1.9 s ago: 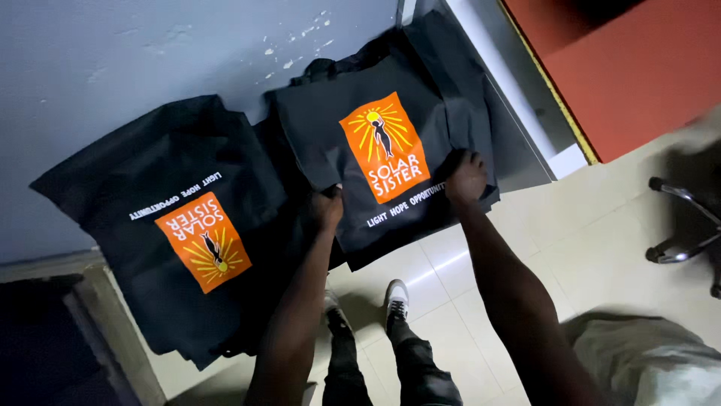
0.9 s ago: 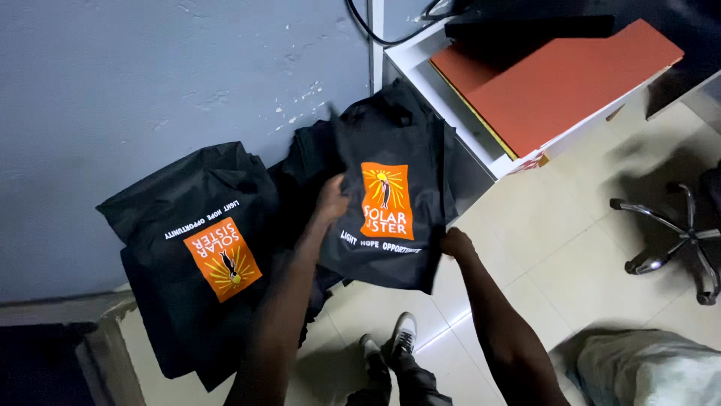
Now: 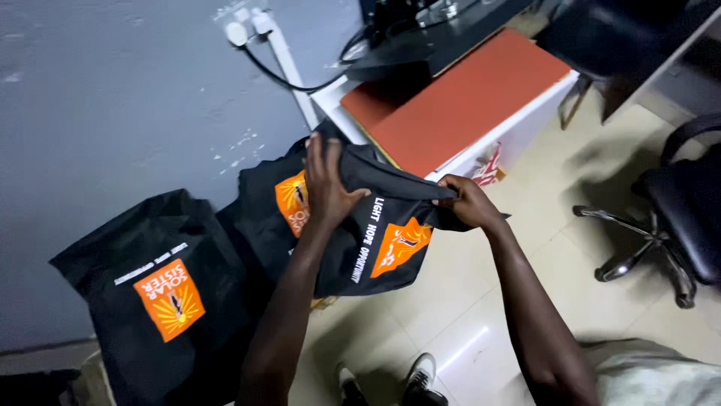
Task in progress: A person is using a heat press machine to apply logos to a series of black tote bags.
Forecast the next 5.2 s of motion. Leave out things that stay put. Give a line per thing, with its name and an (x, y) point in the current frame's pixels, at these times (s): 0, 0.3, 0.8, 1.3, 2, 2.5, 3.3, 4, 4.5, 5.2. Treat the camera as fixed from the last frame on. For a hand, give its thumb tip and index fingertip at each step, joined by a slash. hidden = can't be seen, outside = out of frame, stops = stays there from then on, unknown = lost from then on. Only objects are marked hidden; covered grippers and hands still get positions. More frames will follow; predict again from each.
black tote bag with orange logo: (389, 231) (435, 230) (475, 181) (521, 163) (515, 160) (500, 121) (506, 116) (493, 108) (503, 92) (489, 83)
left hand: (369, 196)/(343, 150) (403, 190)/(391, 175) (453, 155)/(444, 135) (495, 123)/(486, 117) (422, 174)/(413, 169) (431, 156)/(408, 171) (428, 151)/(423, 161) (454, 170)/(431, 184) (457, 138)/(446, 144) (439, 145)/(435, 141)
right hand: (436, 207)/(434, 195) (477, 193)/(479, 185) (545, 165)/(549, 152) (590, 169)/(584, 156) (597, 98)/(605, 89) (542, 84)/(539, 72) (568, 72)/(571, 75) (565, 79)/(570, 81) (580, 81)/(589, 84) (571, 50)/(573, 35)

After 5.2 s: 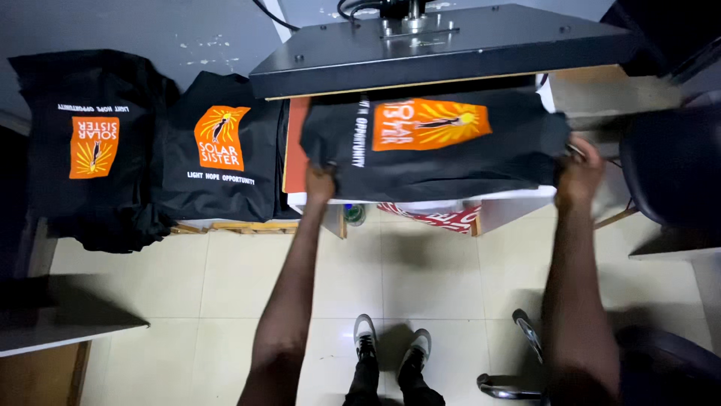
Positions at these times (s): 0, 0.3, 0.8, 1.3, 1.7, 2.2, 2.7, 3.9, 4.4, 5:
black tote bag with orange logo: (428, 135) (415, 143) (415, 127) (422, 128) (423, 129) (424, 128) (423, 127) (421, 129) (492, 189) (492, 189)
black heat press lid with lever handle: (434, 47) (434, 47) (434, 47) (434, 47) (434, 47) (434, 47) (434, 47) (434, 47) (434, 47) (419, 65)
left hand: (331, 166)/(331, 160) (321, 182)/(314, 183) (315, 149)/(300, 145) (327, 184)/(308, 166) (319, 187)/(305, 181) (320, 182)/(308, 175) (320, 188)/(316, 175) (350, 214)/(344, 191) (425, 36)/outside outside
right hand: (557, 157)/(571, 140) (548, 157)/(550, 153) (521, 162)/(533, 140) (493, 173)/(499, 151) (500, 193)/(493, 180) (500, 202)/(498, 188) (512, 203)/(517, 176) (483, 195)/(490, 188) (478, 15)/outside outside

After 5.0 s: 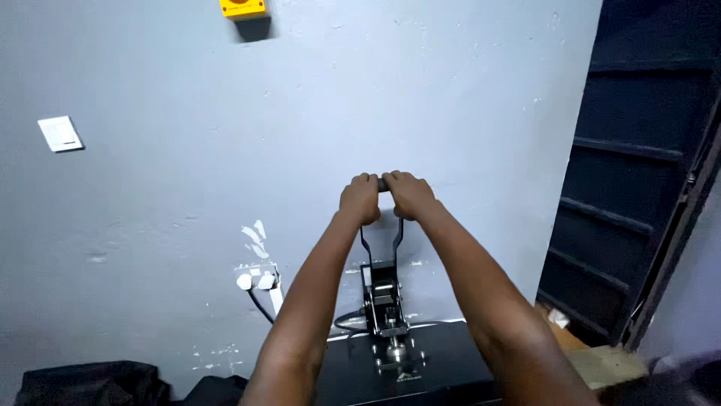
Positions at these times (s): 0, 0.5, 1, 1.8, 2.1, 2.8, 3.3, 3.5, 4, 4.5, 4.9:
black heat press lid with lever handle: (403, 363) (403, 390) outside stops
left hand: (373, 209)/(374, 182) (392, 274)/(387, 263) outside outside outside outside outside outside outside outside outside
right hand: (396, 206)/(385, 176) (396, 276)/(396, 269) outside outside outside outside outside outside stops

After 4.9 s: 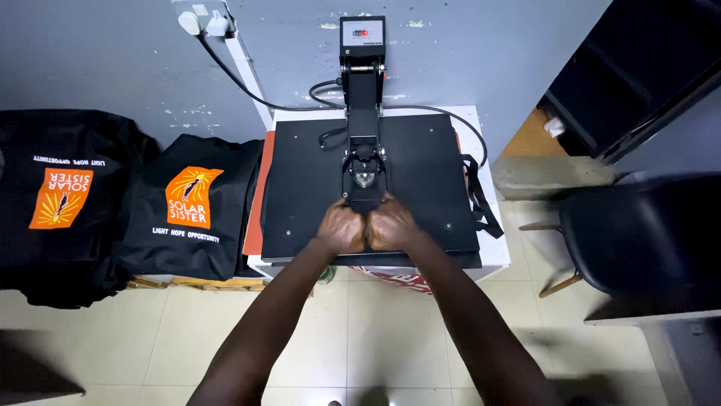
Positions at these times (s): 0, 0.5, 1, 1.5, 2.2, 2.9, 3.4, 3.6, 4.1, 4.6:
black heat press lid with lever handle: (366, 185) (365, 184) (366, 186) (368, 188) (369, 190) (369, 190) (357, 182) (356, 160) (359, 145) (359, 143)
left hand: (365, 237)/(357, 233) (364, 237)/(358, 231) (373, 193)/(345, 173) (367, 172)/(342, 166) (366, 150)/(354, 169) (363, 148)/(352, 143) (338, 29)/(347, 43) outside outside outside
right hand: (370, 236)/(377, 236) (367, 232)/(373, 228) (352, 221)/(362, 223) (369, 187)/(388, 162) (369, 147)/(376, 178) (357, 146)/(370, 165) (319, 85)/(345, 54) outside outside outside

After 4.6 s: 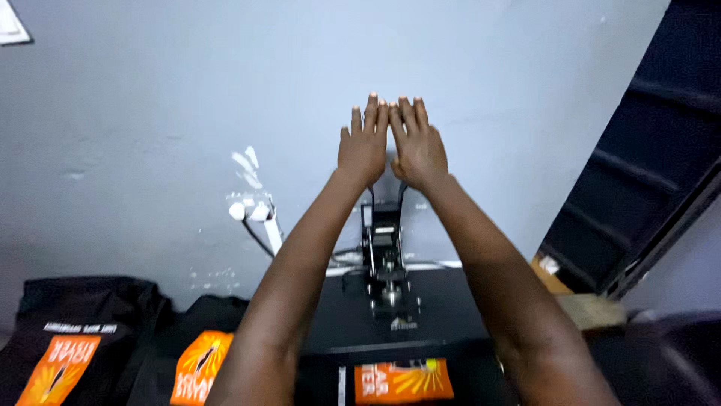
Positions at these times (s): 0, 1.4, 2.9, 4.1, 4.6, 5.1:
black tote bag with orange logo: (402, 381) (402, 381) outside outside outside outside
black heat press lid with lever handle: (394, 316) (396, 286) stops
left hand: (375, 149)/(383, 106) outside/(408, 402) outside outside outside outside
right hand: (400, 155)/(392, 108) outside outside/(404, 403) outside outside outside

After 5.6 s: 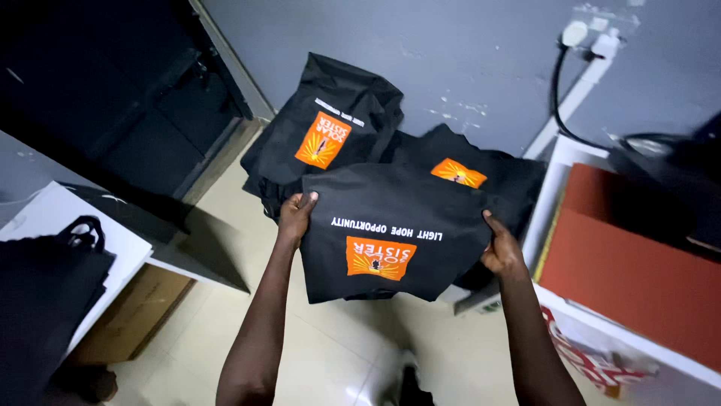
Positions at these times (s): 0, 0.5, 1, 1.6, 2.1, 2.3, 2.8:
black tote bag with orange logo: (389, 237) (335, 157) (314, 107) (328, 119) stops
left hand: (317, 193)/(314, 200) (270, 119)/(267, 129) (265, 62)/(264, 63) (326, 87)/(320, 64) (326, 93)/(328, 73) (338, 104)/(345, 87) (405, 157)/(413, 136)
right hand: (480, 209)/(472, 213) (414, 151)/(423, 149) (387, 110)/(382, 110) (369, 108)/(381, 94) (369, 113)/(380, 102) (374, 122)/(384, 113) (428, 166)/(445, 156)

